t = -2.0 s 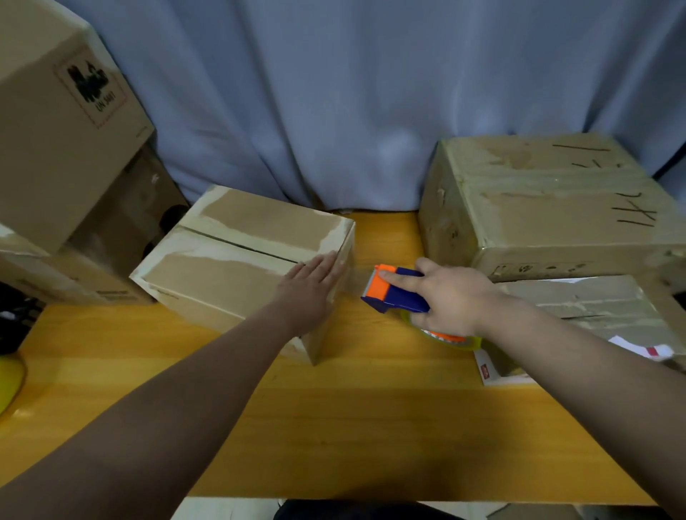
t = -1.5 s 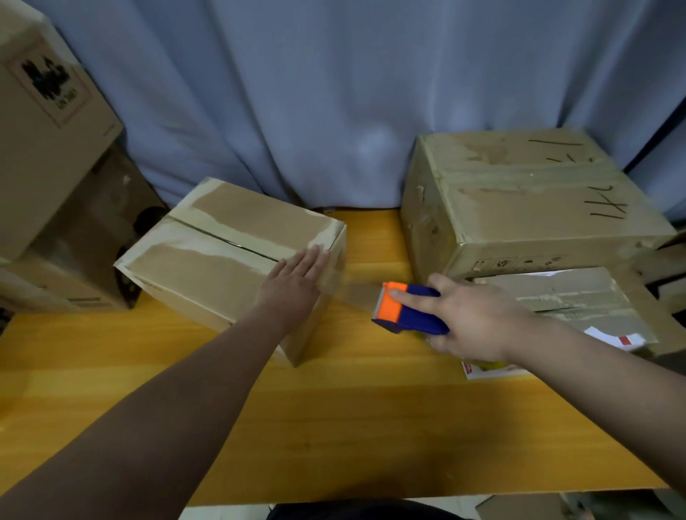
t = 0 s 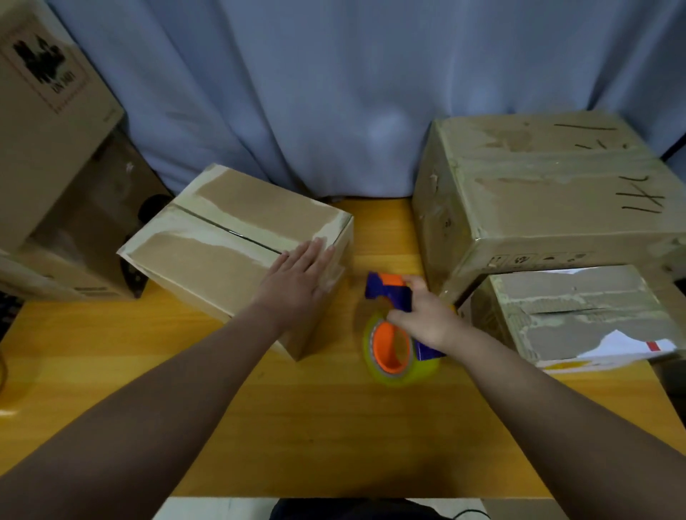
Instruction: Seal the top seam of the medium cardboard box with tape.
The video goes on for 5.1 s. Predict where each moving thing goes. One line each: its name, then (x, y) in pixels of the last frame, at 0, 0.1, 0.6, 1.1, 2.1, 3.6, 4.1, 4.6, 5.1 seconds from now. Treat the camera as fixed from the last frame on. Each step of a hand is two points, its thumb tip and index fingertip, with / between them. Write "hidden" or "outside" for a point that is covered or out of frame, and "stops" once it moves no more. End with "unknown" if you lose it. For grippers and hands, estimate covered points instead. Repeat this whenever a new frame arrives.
medium cardboard box with torn pale patches: (238, 249) (249, 248) (271, 259) (271, 261) (273, 258) (274, 256) (256, 261) (275, 282) (309, 251)
blue and orange tape dispenser with roll: (398, 330) (398, 327) (424, 326) (424, 326) (424, 326) (424, 326) (424, 326) (424, 326) (417, 333)
left hand: (334, 276)/(331, 240) (335, 290)/(337, 249) (330, 315)/(345, 273) (331, 316)/(344, 274) (339, 323)/(333, 268) (309, 317)/(297, 268) (294, 343)/(303, 298) (275, 357)/(282, 301) (308, 309)/(316, 265)
right hand: (386, 310)/(397, 277) (399, 313)/(417, 285) (372, 321)/(371, 283) (336, 330)/(334, 304) (329, 324)/(350, 338) (319, 285)/(316, 258) (315, 324)/(306, 297) (327, 365)/(324, 335) (423, 346)/(452, 304)

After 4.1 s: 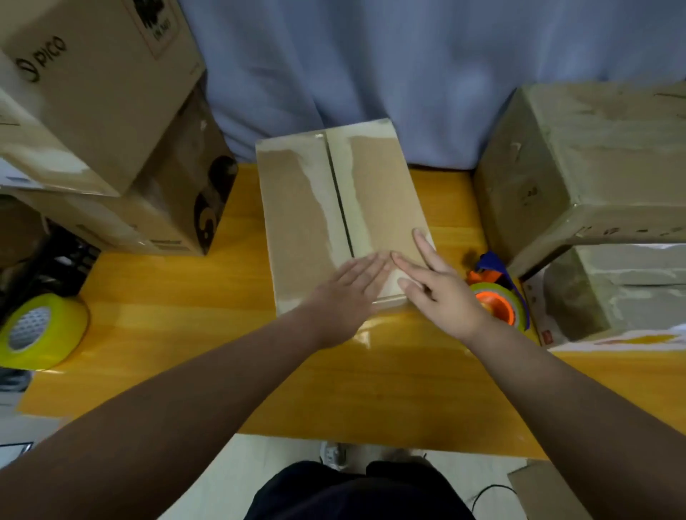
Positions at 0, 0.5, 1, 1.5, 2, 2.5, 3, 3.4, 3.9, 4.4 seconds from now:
medium cardboard box with torn pale patches: (343, 218) (362, 239) (390, 212) (385, 219) stops
blue and orange tape dispenser with roll: (495, 297) (495, 297) (487, 302) (504, 301) (442, 225) (375, 236) (345, 273) (378, 245) (420, 259) (423, 250)
left hand: (380, 298)/(390, 255) (362, 310)/(370, 257) (390, 268)/(400, 226) (383, 271)/(379, 255) (421, 113)/(423, 213) (341, 172)/(343, 211) (331, 186)/(315, 207) (312, 197)/(308, 216) (268, 232)/(248, 256) (280, 243)/(249, 263)
right hand: (401, 282)/(391, 256) (413, 321)/(408, 293) (494, 314)/(524, 276) (519, 309)/(545, 279) (470, 232)/(470, 161) (400, 236)/(401, 170) (342, 279)/(363, 171) (347, 251)/(331, 160) (390, 263)/(361, 212) (411, 261)/(359, 224)

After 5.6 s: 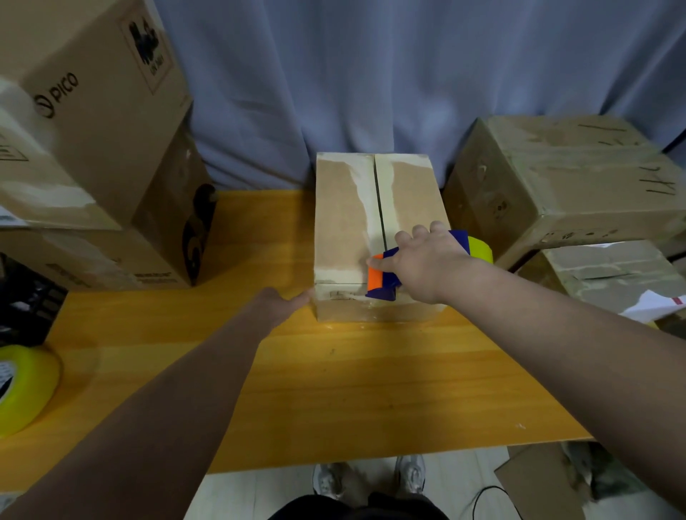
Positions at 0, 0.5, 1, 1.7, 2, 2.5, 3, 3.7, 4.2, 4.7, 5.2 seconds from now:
medium cardboard box with torn pale patches: (379, 236) (379, 236) (379, 236) (381, 235) (382, 235) (384, 234) (391, 237) (389, 235) (341, 238) (326, 237) (328, 237)
blue and orange tape dispenser with roll: (427, 265) (427, 264) (428, 264) (426, 263) (427, 265) (427, 272) (496, 270) (494, 277) (433, 280) (426, 279) (465, 281)
right hand: (408, 279)/(368, 251) (403, 276)/(367, 250) (406, 281)/(369, 251) (400, 277)/(364, 247) (401, 278)/(365, 249) (404, 280)/(363, 242) (465, 275)/(428, 250) (464, 284)/(432, 251) (410, 290)/(378, 256) (402, 288)/(368, 248) (437, 287)/(404, 258)

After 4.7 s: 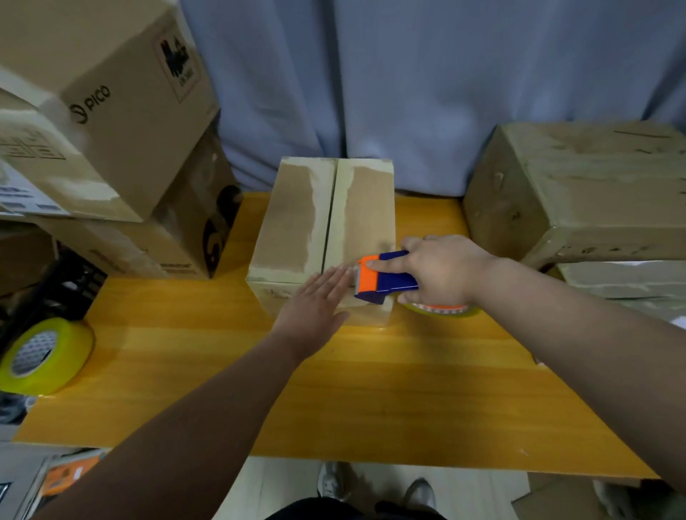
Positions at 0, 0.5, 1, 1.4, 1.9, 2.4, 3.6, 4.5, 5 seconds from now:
medium cardboard box with torn pale patches: (326, 238) (332, 238) (338, 238) (342, 242) (349, 242) (350, 242) (353, 241) (335, 241) (331, 240)
blue and orange tape dispenser with roll: (413, 284) (456, 290) (455, 290) (460, 289) (529, 297) (491, 321) (478, 351) stops
left hand: (350, 304)/(349, 260) (371, 314)/(369, 264) (360, 309)/(344, 257) (388, 297)/(390, 256) (393, 297)/(386, 261) (392, 288)/(386, 258) (374, 312)/(373, 265) (363, 312)/(373, 269) (362, 312)/(372, 270)
right hand: (391, 291)/(361, 251) (429, 294)/(399, 262) (429, 296)/(399, 262) (435, 308)/(405, 263) (502, 307)/(467, 268) (464, 308)/(437, 290) (428, 309)/(451, 276) (399, 314)/(400, 284) (380, 326)/(404, 287)

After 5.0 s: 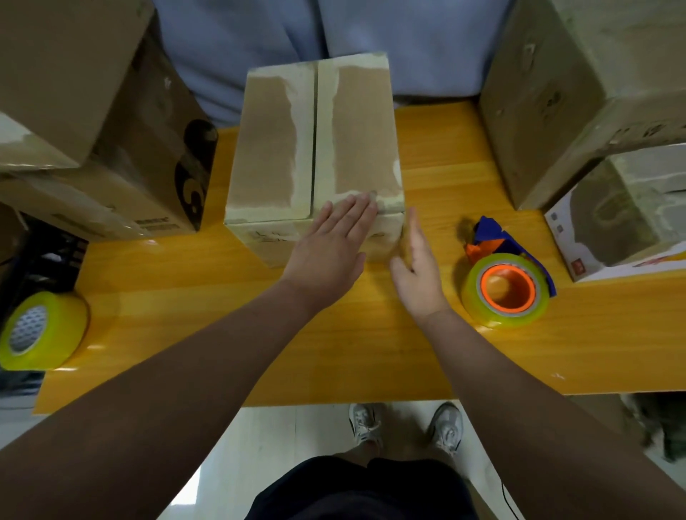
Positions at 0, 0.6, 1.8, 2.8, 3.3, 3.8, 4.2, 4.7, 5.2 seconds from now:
medium cardboard box with torn pale patches: (315, 159) (314, 158) (312, 155) (337, 161) (333, 158) (337, 158) (328, 154) (335, 155) (341, 154)
left hand: (365, 245)/(372, 193) (380, 231)/(374, 206) (370, 223)/(370, 196) (273, 250)/(290, 219) (276, 208)/(287, 182) (284, 250)/(291, 199) (354, 200)/(356, 155) (372, 231)/(359, 164) (427, 221)/(412, 179)
right hand: (389, 259)/(413, 211) (418, 242)/(409, 178) (385, 220)/(381, 190) (429, 221)/(417, 190) (282, 197)/(286, 162) (294, 239)/(299, 170) (359, 180)/(360, 151) (371, 231)/(386, 157) (448, 184)/(437, 219)

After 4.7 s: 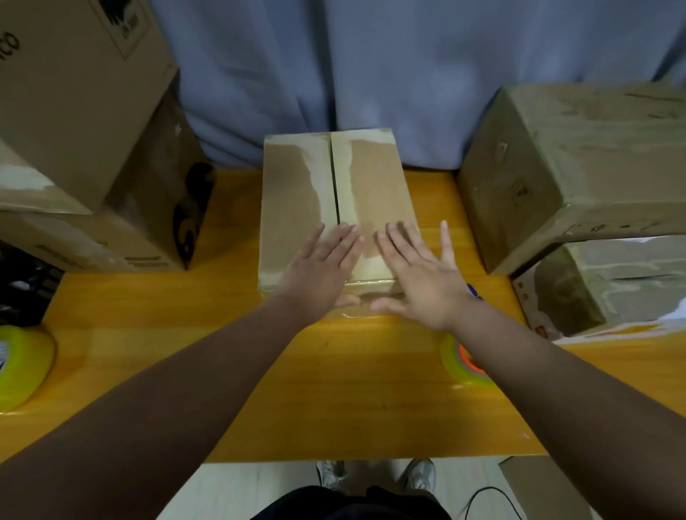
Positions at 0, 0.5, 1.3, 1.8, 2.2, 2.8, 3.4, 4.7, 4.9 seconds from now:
medium cardboard box with torn pale patches: (339, 222) (352, 220) (346, 225) (338, 231) (316, 263) (300, 256) (302, 251) (383, 235) (383, 235)
blue and orange tape dispenser with roll: (468, 348) (468, 348) (468, 348) (468, 348) (468, 348) (468, 348) (468, 348) (516, 309) (533, 291)
left hand: (367, 293)/(360, 231) (416, 286)/(403, 246) (354, 288)/(346, 244) (251, 291)/(296, 263) (362, 363)/(373, 329) (327, 304)/(333, 259) (329, 344)/(346, 302) (438, 262)/(426, 281) (486, 220)/(478, 271)
right hand: (368, 295)/(383, 228) (437, 258)/(426, 287) (425, 253)/(419, 250) (429, 252)/(415, 275) (410, 262)/(413, 277) (413, 271)/(411, 264) (372, 252)/(380, 244) (502, 306)/(516, 272) (512, 284)/(498, 218)

